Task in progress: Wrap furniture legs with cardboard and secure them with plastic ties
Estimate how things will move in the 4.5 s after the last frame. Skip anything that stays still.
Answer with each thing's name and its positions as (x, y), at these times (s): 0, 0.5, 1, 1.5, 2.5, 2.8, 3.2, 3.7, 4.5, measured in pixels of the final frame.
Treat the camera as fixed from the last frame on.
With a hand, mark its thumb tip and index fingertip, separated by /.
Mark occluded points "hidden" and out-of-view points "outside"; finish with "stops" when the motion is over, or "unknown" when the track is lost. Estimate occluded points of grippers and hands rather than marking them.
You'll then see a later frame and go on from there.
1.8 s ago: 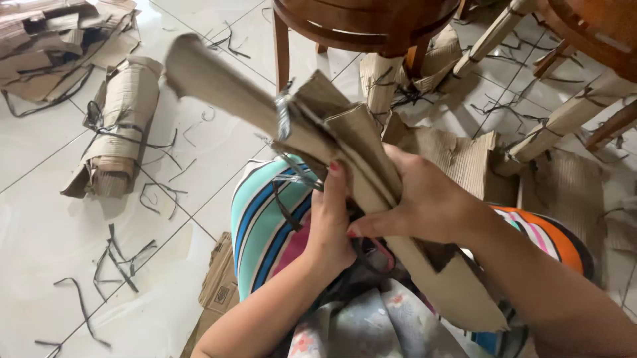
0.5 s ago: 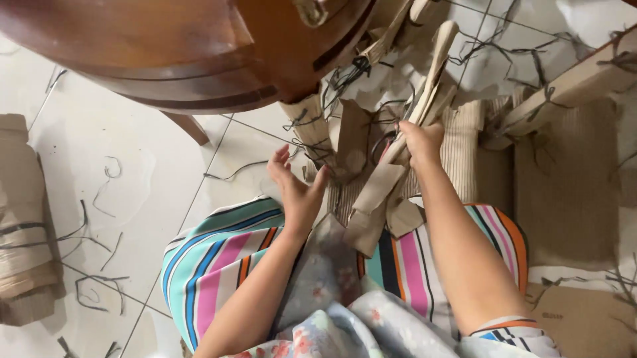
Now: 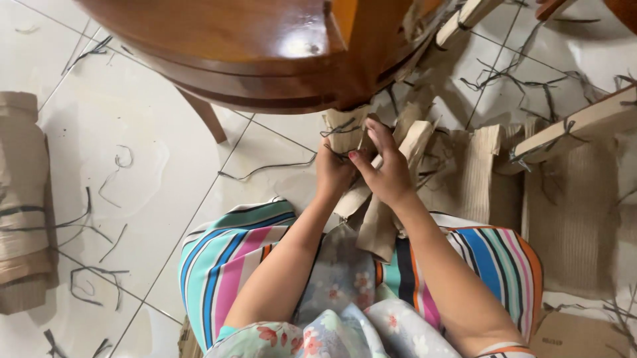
round wooden chair: (279, 48) (248, 47) (164, 102) (130, 166) (186, 141) (195, 144) (178, 144) stops
left hand: (362, 151)/(347, 140) (328, 159)/(313, 152) (210, 195)/(210, 182) (284, 230)/(204, 215) (202, 212)/(140, 191) (195, 200)/(136, 172) (309, 230)/(309, 201) (348, 266)/(343, 265) (351, 223)/(336, 222)
right hand: (350, 152)/(369, 121) (305, 159)/(326, 131) (174, 212)/(193, 182) (318, 173)/(331, 170) (307, 163)/(324, 136) (299, 166)/(323, 146) (327, 222)/(330, 218) (289, 196)/(288, 172) (418, 194)/(406, 185)

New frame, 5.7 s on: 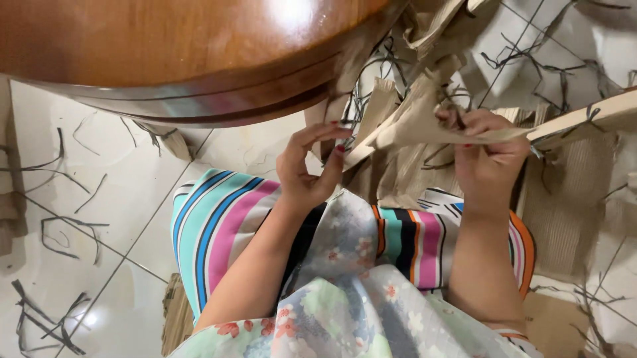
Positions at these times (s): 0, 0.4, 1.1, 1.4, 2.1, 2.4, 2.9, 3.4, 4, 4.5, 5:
cardboard wrapping sheet: (423, 119) (391, 109) (332, 139) (329, 124) (317, 132) (322, 133) (319, 139) (319, 140) (316, 135) (330, 124) (336, 120)
black plastic tie: hidden hidden hidden hidden hidden hidden hidden (348, 184) (348, 173) (339, 153) (333, 147)
left hand: (336, 147)/(330, 130) (323, 146)/(319, 117) (324, 140)/(299, 116) (320, 122)/(301, 106) (319, 127)/(307, 116) (326, 130)/(310, 118) (318, 137)/(301, 132) (312, 136)/(295, 134) (319, 139)/(300, 141) (319, 123)/(306, 121) (321, 117)/(308, 117)
right hand: (463, 138)/(467, 135) (420, 128)/(419, 97) (358, 128)/(367, 129) (358, 111)/(369, 111) (329, 180)/(342, 173) (309, 188)/(327, 180) (326, 182)/(333, 172) (349, 178)/(350, 159) (347, 165)/(350, 157) (335, 161)/(342, 138) (344, 128)/(368, 105)

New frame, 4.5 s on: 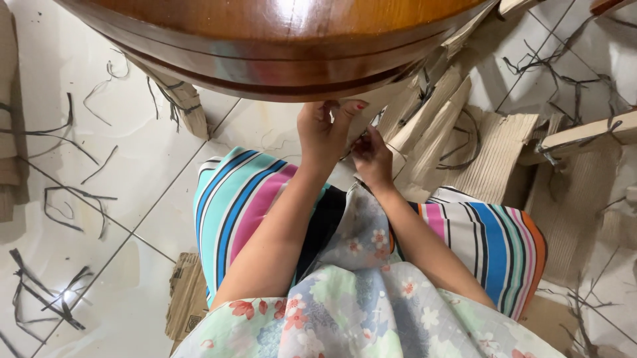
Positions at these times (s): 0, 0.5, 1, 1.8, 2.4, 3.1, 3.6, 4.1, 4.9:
cardboard wrapping sheet: (370, 107) (377, 102) (376, 96) (359, 109) (347, 123) (385, 90) stops
black plastic tie: (360, 141) (375, 129) (373, 119) (368, 124) (295, 117) (348, 132) (409, 100) (418, 99) (398, 99)
left hand: (358, 105)/(346, 102) (362, 99)/(348, 98) (372, 99)/(352, 98) (358, 87)/(352, 82) (347, 90)/(334, 109) (371, 108)/(376, 105) (392, 112)/(399, 101) (391, 114)/(409, 109) (394, 119)/(390, 116)
right hand: (355, 149)/(365, 126) (390, 111)/(417, 89) (425, 76)/(416, 59) (374, 102)/(380, 69) (361, 82)/(373, 71) (407, 90)/(412, 82) (421, 116)/(425, 111) (435, 114)/(436, 103) (395, 108)/(392, 103)

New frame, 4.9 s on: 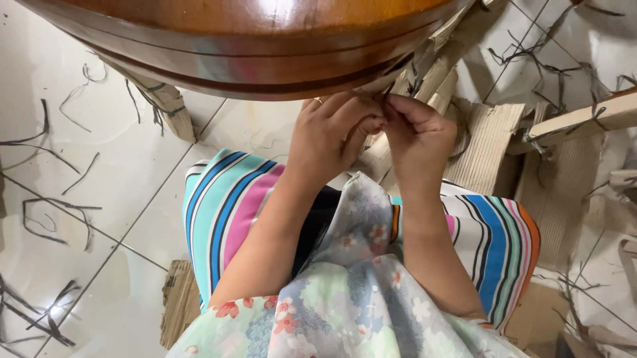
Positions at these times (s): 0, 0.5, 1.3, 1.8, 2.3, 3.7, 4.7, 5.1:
black plastic tie: (384, 97) (370, 110) (368, 106) (381, 98) (375, 94) (379, 99) (390, 96) (374, 105)
left hand: (382, 118)/(377, 115) (365, 113)/(368, 119) (342, 103)/(340, 103) (329, 85)/(335, 96) (335, 81)/(338, 82) (363, 100)/(365, 98) (370, 110)/(376, 97) (362, 104)/(372, 92)
right hand: (382, 106)/(379, 101) (383, 117)/(391, 101) (381, 125)/(387, 125) (411, 108)/(398, 115) (384, 87)/(387, 92) (382, 92)/(388, 100) (386, 105)/(394, 111) (378, 109)/(369, 102)

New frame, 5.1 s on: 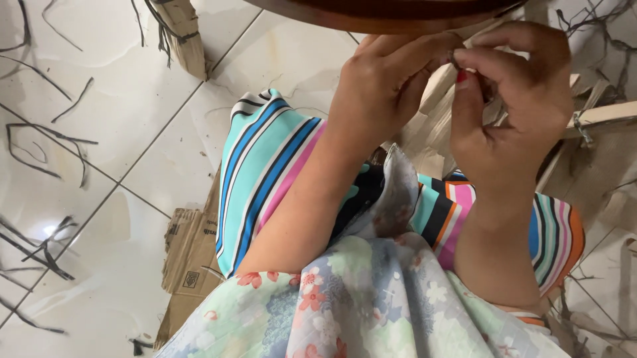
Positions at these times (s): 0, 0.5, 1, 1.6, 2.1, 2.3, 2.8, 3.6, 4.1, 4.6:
black plastic tie: (458, 60) (438, 83) (448, 52) (439, 38) (441, 47) (440, 46) (431, 54) (469, 42) stops
left hand: (436, 57)/(455, 42) (422, 60)/(452, 43) (434, 45)/(442, 33) (432, 58)/(396, 27) (435, 59)/(389, 23) (429, 59)/(393, 15) (423, 65)/(375, 40) (412, 39)/(387, 24) (388, 193)/(390, 172) (392, 188)/(382, 170)
right hand: (470, 65)/(460, 54) (439, 88)/(459, 58) (470, 61)/(446, 63) (462, 53)/(453, 45) (462, 62)/(446, 55) (457, 59)/(448, 49) (444, 52)/(440, 56) (470, 57)/(510, 55) (393, 111)/(386, 107) (383, 99)/(386, 98)

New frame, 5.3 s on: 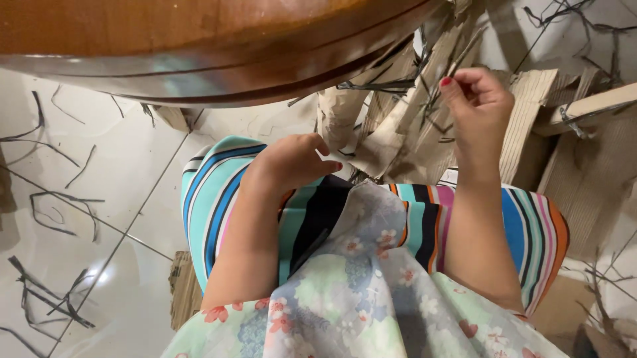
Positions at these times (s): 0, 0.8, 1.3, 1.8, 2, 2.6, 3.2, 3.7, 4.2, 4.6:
black plastic tie: (438, 94) (392, 111) (409, 71) (394, 128) (386, 132) (364, 117) (362, 125) (365, 125) (352, 129) (339, 122)
left hand: (337, 168)/(324, 156) (369, 194)/(358, 178) (333, 159)/(320, 142) (302, 99)/(301, 90) (302, 80)/(298, 67) (307, 129)/(315, 138) (355, 132)/(361, 131) (354, 131)/(360, 136) (352, 142)/(355, 138) (330, 121)/(327, 119)
right hand: (442, 76)/(451, 77) (397, 115)/(410, 103) (420, 76)/(417, 71) (422, 82)/(400, 67) (402, 72)/(402, 88) (367, 118)/(366, 116) (370, 126)/(370, 126) (359, 137)/(361, 136) (357, 130)/(351, 132) (358, 130)/(340, 126)

